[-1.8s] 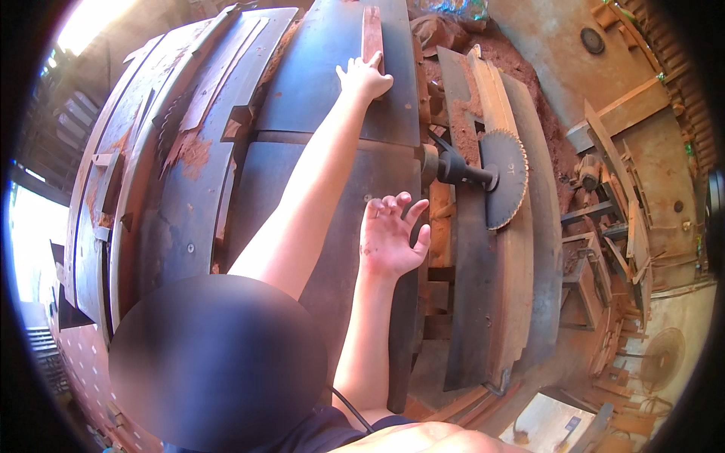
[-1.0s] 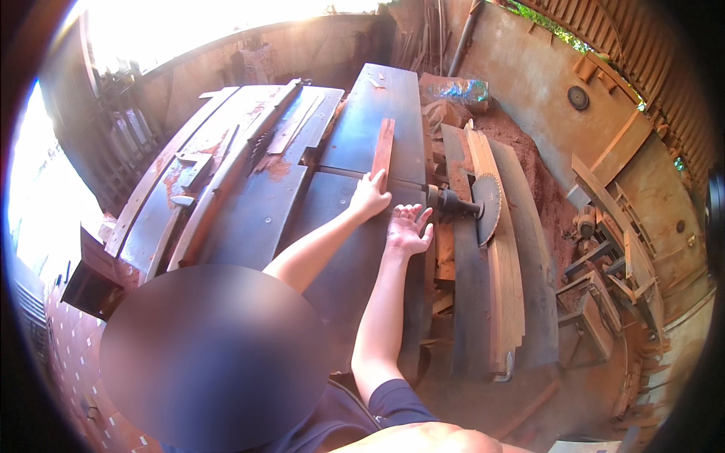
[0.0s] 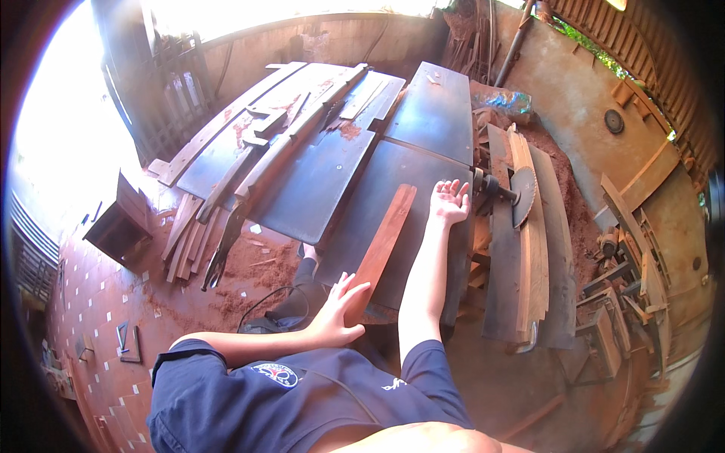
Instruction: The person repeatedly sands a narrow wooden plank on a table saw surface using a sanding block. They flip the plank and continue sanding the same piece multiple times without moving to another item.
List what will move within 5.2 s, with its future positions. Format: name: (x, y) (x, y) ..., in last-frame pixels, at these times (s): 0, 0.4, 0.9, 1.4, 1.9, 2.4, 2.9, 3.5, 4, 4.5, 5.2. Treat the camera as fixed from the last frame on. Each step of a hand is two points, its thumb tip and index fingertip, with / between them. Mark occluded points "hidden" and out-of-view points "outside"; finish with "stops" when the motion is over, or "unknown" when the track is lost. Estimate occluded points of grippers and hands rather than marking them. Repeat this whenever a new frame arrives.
narrow reddish wooden plank: (382, 246) (383, 247) (393, 229) (407, 193) (412, 184) (415, 182) (417, 174) (424, 166) (427, 160) stops
left hand: (360, 328)/(368, 286) (365, 326)/(375, 285) (374, 303)/(385, 261) (401, 252)/(400, 214) (411, 227)/(409, 191) (420, 204)/(418, 175) (425, 193)/(423, 165) (430, 181)/(427, 154) (434, 174)/(432, 150) stops
right hand: (468, 195)/(467, 183) (469, 195)/(466, 183) (468, 194)/(467, 182) (476, 196)/(472, 183) (477, 202)/(473, 186) (479, 204)/(475, 189) (478, 204)/(473, 188) (477, 200)/(473, 188) (470, 192)/(467, 180) (441, 174)/(440, 171) (439, 172)/(439, 167)

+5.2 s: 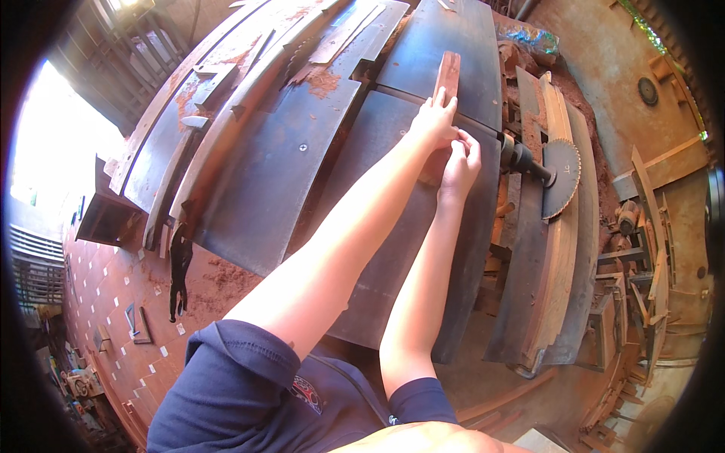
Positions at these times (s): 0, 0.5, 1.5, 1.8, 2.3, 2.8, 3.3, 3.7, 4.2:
narrow reddish wooden plank: (443, 111) (449, 103) (457, 77) (459, 75) (456, 84) (443, 90) (406, 158) (366, 277) (362, 283)
left hand: (453, 135)/(452, 97) (458, 123)/(458, 92) (466, 87)/(467, 64) (468, 81)/(469, 59) (466, 77)/(466, 56) (451, 103)/(456, 76) (412, 188)/(419, 149) (352, 334)/(368, 301) (351, 346)/(365, 311)
right hand: (457, 141)/(457, 132) (455, 148)/(453, 139) (429, 131)/(426, 129) (435, 130)/(433, 127) (436, 127)/(433, 121) (468, 144)/(468, 131) (506, 180)/(503, 159) (501, 179)/(495, 155) (497, 176)/(491, 154)

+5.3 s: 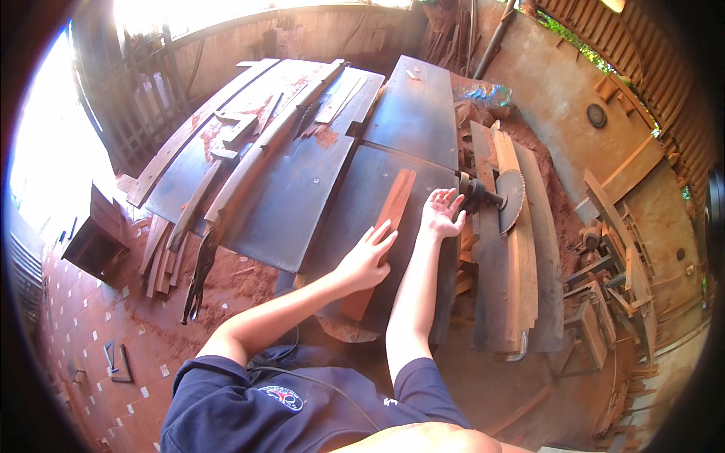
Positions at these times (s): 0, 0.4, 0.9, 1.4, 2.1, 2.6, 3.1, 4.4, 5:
narrow reddish wooden plank: (383, 236) (397, 187) (409, 161) (414, 143) (415, 138) (417, 142) (406, 165) (368, 256) (388, 175)
left hand: (383, 264)/(395, 232) (402, 201)/(408, 177) (416, 171)/(421, 150) (422, 150)/(425, 132) (429, 131)/(430, 115) (432, 135)/(434, 120) (412, 182)/(416, 159) (361, 335)/(366, 300) (392, 215)/(387, 183)
right hand: (468, 212)/(462, 195) (472, 216)/(468, 199) (464, 209)/(460, 192) (457, 207)/(453, 190) (442, 201)/(441, 184) (456, 204)/(455, 189) (469, 209)/(467, 194) (459, 205)/(456, 189) (457, 205)/(454, 188)

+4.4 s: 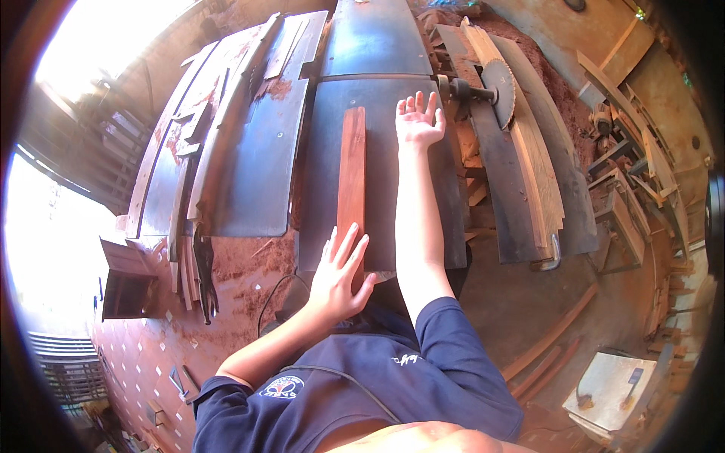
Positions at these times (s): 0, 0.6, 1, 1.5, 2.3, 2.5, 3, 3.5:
narrow reddish wooden plank: (352, 193) (353, 102) (362, 75) (364, 86) hidden hidden hidden (351, 122)
left hand: (372, 279)/(365, 239) (371, 140)/(356, 110) (371, 108)/(364, 84) (379, 78)/(374, 54) (435, 154)/(440, 129) (433, 146)/(439, 122) (375, 58)/(375, 41) (369, 178)/(361, 143)
right hand: (442, 109)/(434, 93) (440, 109)/(431, 93) (441, 110)/(431, 93) (437, 104)/(428, 88) (432, 104)/(424, 88) (426, 103)/(418, 88) (437, 102)/(424, 87) (446, 109)/(431, 91)

